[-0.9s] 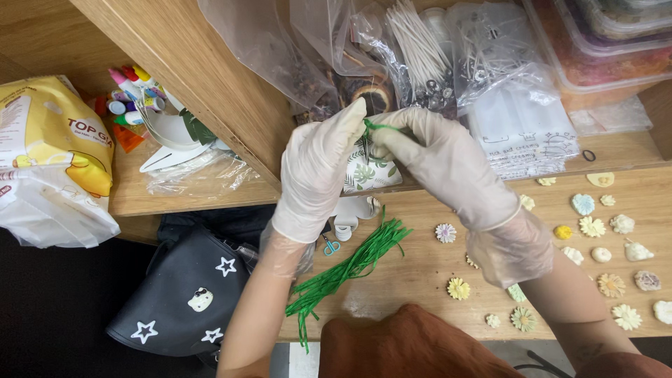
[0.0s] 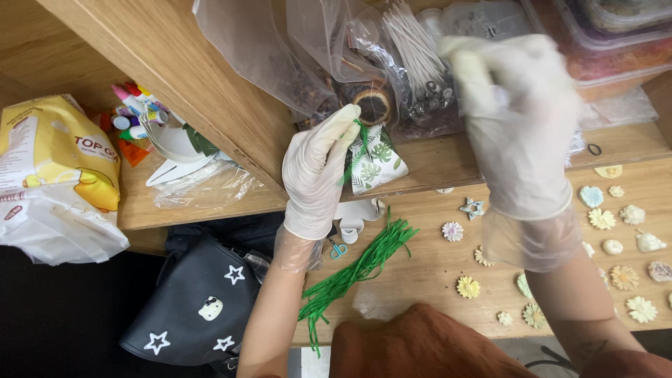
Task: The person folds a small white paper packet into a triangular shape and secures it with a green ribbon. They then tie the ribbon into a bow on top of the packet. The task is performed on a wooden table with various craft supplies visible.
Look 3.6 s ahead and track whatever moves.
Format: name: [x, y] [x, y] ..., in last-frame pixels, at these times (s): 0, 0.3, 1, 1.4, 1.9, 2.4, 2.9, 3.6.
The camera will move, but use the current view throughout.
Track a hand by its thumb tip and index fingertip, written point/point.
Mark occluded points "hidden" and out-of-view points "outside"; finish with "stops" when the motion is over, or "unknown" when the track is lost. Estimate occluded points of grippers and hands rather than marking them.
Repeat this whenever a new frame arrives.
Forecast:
small leaf-print paper packet: [376, 165] [375, 164] [369, 164] [369, 164] [369, 164] [369, 164] [369, 164] [316, 233]
single green ribbon: [361, 134] [361, 132] [362, 122] [365, 123] [363, 128] [364, 124] [351, 129] [333, 183]
left hand: [355, 126]/[346, 114] [356, 126]/[347, 112] [359, 121]/[348, 108] [363, 125]/[352, 109] [363, 128]/[352, 111] [334, 133]/[327, 125] [319, 145]/[288, 113] [264, 309]/[247, 271]
right hand: [459, 56]/[455, 63] [372, 121]/[366, 111] [377, 112]/[372, 96] [373, 132]/[365, 102] [374, 121]/[369, 108] [399, 119]/[402, 107] [391, 157]/[429, 58] [326, 270]/[350, 162]

